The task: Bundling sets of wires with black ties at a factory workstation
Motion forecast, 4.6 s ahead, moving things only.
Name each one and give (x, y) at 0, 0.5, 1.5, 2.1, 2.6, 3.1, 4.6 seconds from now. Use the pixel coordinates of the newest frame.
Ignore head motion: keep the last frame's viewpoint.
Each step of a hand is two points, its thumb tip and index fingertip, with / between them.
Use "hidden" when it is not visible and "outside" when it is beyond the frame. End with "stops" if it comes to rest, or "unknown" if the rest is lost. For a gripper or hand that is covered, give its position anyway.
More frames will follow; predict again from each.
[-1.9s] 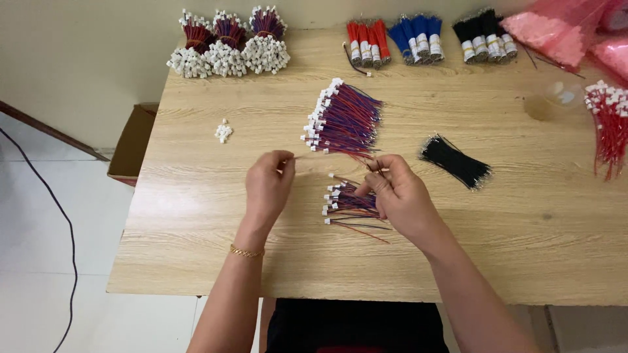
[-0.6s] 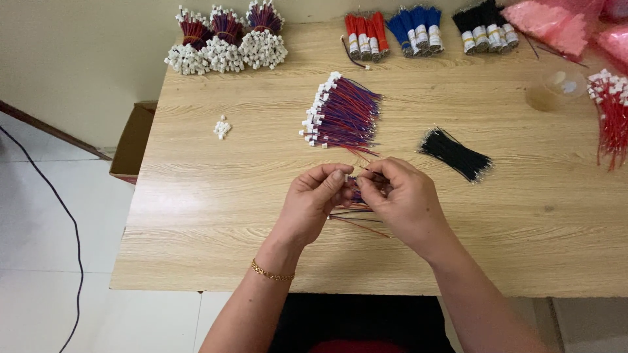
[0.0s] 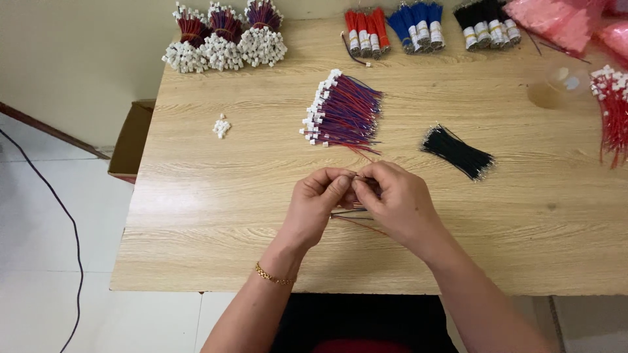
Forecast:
small bunch of black wires: (369, 181) (384, 145) (377, 174) (378, 173) (374, 174) stops
red and blue wire with white connector: hidden (335, 144) (355, 170) (355, 169) (353, 173) (353, 174) (345, 174)
left hand: (345, 178)/(352, 176) (326, 147)/(324, 140) (351, 168)/(352, 161) (343, 171)/(347, 162) (345, 175)/(346, 163) (348, 178)/(349, 167) (305, 147)/(302, 138)
right hand: (356, 183)/(356, 180) (384, 150)/(380, 153) (363, 172)/(362, 168) (367, 171)/(367, 168) (361, 173)/(364, 172) (359, 174)/(363, 175) (361, 173)/(360, 171)

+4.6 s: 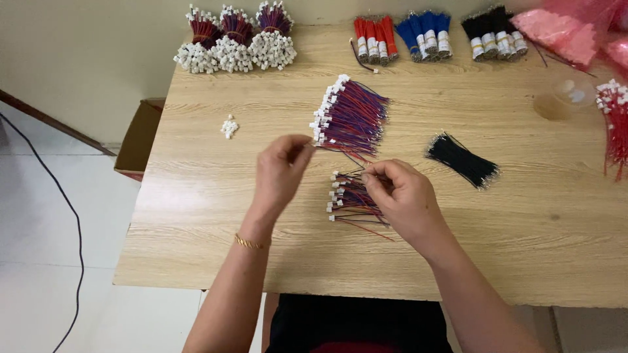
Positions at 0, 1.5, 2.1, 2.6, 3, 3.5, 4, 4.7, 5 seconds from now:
thick bunch of black wires: hidden hidden hidden hidden (448, 153) (467, 131) (544, 70) (423, 200) (422, 196)
red and blue wire with white connector: (329, 148) (358, 178) (354, 181) (354, 179) hidden hidden hidden hidden hidden
left hand: (312, 149)/(309, 140) (349, 179)/(354, 170) (351, 182)/(355, 175) (348, 183)/(351, 169) (445, 210)/(449, 175) (471, 204)/(467, 153) (483, 190)/(468, 145) (413, 170)/(418, 168) (302, 155)/(298, 144)
right hand: (367, 176)/(366, 174) (367, 181)/(370, 182) (361, 179)/(363, 177) (443, 164)/(455, 152) (447, 156)/(459, 149) (468, 140)/(468, 140) (546, 79)/(533, 79) (424, 204)/(415, 203) (415, 199)/(416, 207)

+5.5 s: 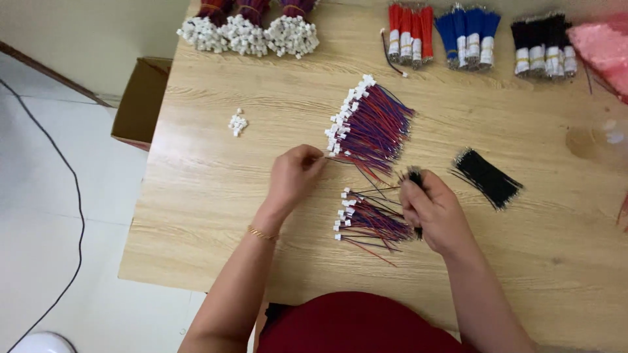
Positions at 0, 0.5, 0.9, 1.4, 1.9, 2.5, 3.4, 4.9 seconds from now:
thick bunch of black wires: (415, 183) (420, 184) (424, 201) (427, 216) (418, 222) (405, 215) (427, 187) (441, 249)
red and blue wire with white connector: (341, 161) (375, 187) (392, 198) (393, 211) (386, 218) (384, 215) hidden hidden
red and blue wire with white connector: hidden hidden hidden hidden hidden hidden (354, 162) (411, 250)
left hand: (326, 162)/(321, 156) (361, 183)/(366, 174) (385, 197)/(388, 188) (380, 201)/(387, 196) (370, 211)/(379, 205) (372, 208)/(379, 203) (348, 163)/(340, 154) (394, 231)/(399, 226)
right hand: (405, 182)/(408, 189) (401, 184)/(400, 181) (407, 202)/(406, 198) (407, 218)/(406, 211) (404, 229)/(408, 226) (394, 220)/(398, 214) (422, 191)/(416, 203) (421, 248)/(418, 245)

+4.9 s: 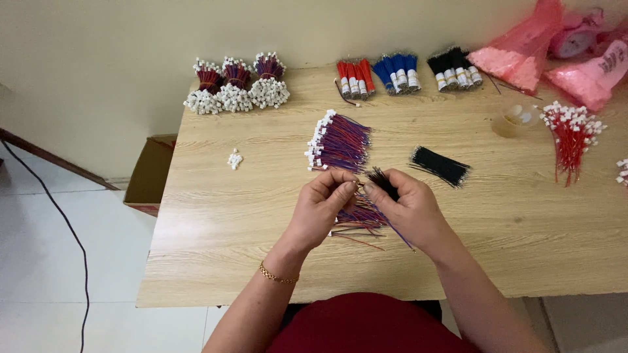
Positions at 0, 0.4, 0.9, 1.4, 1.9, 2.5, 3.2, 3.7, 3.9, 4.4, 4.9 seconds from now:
thick bunch of black wires: (384, 184) (378, 169) (370, 169) (369, 171) (369, 175) (373, 168) (376, 169) (365, 176) stops
red and blue wire with white connector: (366, 194) (357, 173) (347, 173) (346, 177) (349, 181) (348, 190) hidden hidden hidden hidden hidden
red and blue wire with white connector: hidden hidden hidden hidden hidden hidden (325, 174) (345, 180) stops
left hand: (351, 185)/(355, 182) (348, 172)/(349, 169) (338, 171)/(343, 166) (336, 177)/(342, 170) (338, 183)/(343, 177) (335, 193)/(338, 188) (311, 172)/(311, 170) (340, 173)/(340, 166) (340, 178)/(340, 172) stops
right hand: (369, 186)/(368, 187) (361, 170)/(364, 174) (360, 171)/(364, 176) (357, 173)/(362, 177) (358, 177)/(362, 178) (370, 175)/(367, 183) (368, 173)/(368, 178) (357, 179)/(356, 179) (360, 180)/(357, 180) (357, 177)/(359, 176) (354, 176)/(357, 179)

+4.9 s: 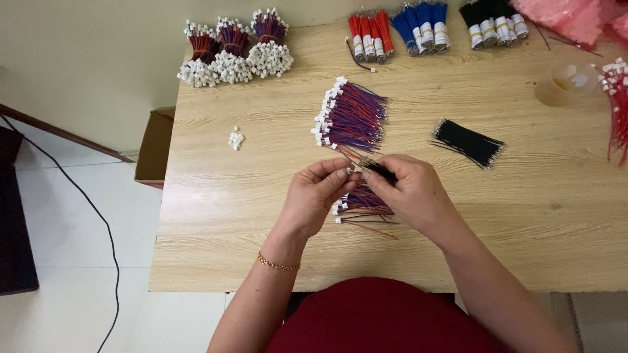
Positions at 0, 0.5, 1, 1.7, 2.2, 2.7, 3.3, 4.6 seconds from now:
thick bunch of black wires: (380, 171) (383, 166) (380, 170) (371, 175) (446, 129) (397, 153) (388, 161) (383, 165)
red and blue wire with white connector: hidden hidden hidden hidden hidden (352, 150) (348, 152) (360, 168)
left hand: (345, 173)/(348, 163) (346, 172)/(349, 164) (348, 173)/(351, 165) (350, 178)/(352, 171) (336, 159)/(330, 153) (344, 145)/(333, 142) (336, 149)/(332, 135) (350, 167)/(353, 151)
right hand: (364, 172)/(367, 175) (366, 168)/(370, 168) (366, 171)/(371, 171) (359, 175)/(362, 173) (436, 128)/(417, 137) (392, 153)/(389, 164) (379, 162)/(375, 167) (369, 166)/(376, 165)

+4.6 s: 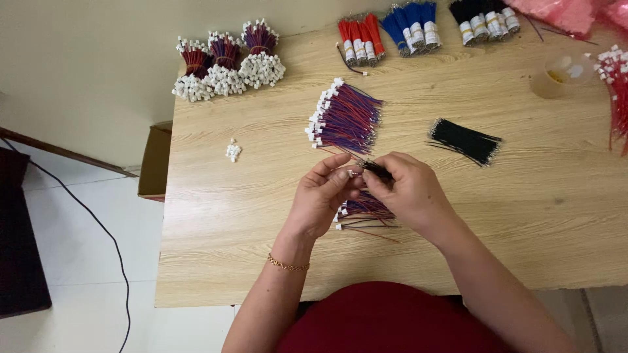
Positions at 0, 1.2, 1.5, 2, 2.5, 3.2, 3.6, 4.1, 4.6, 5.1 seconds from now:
thick bunch of black wires: (378, 171) (403, 143) (386, 159) (382, 161) (380, 170) (387, 166) (382, 170) (382, 171) (375, 173) (409, 133)
red and blue wire with white connector: hidden (332, 152) (333, 149) (327, 144) (360, 170) (360, 172) (358, 174) (362, 174) (360, 176) (352, 176)
left hand: (345, 173)/(348, 157) (318, 152)/(310, 147) (317, 149)/(312, 147) (314, 147)/(313, 139) (357, 170)/(359, 167) (354, 171)/(360, 166) (347, 173)/(354, 163) (354, 173)/(359, 167) (354, 177)/(359, 170) (338, 175)/(340, 171)
right hand: (364, 172)/(371, 170) (401, 145)/(391, 153) (382, 162)/(381, 172) (371, 167)/(374, 170) (371, 173)/(370, 170) (369, 171)/(371, 172) (368, 172)/(373, 171) (373, 173)/(377, 169) (364, 176)/(367, 173) (399, 138)/(391, 148)

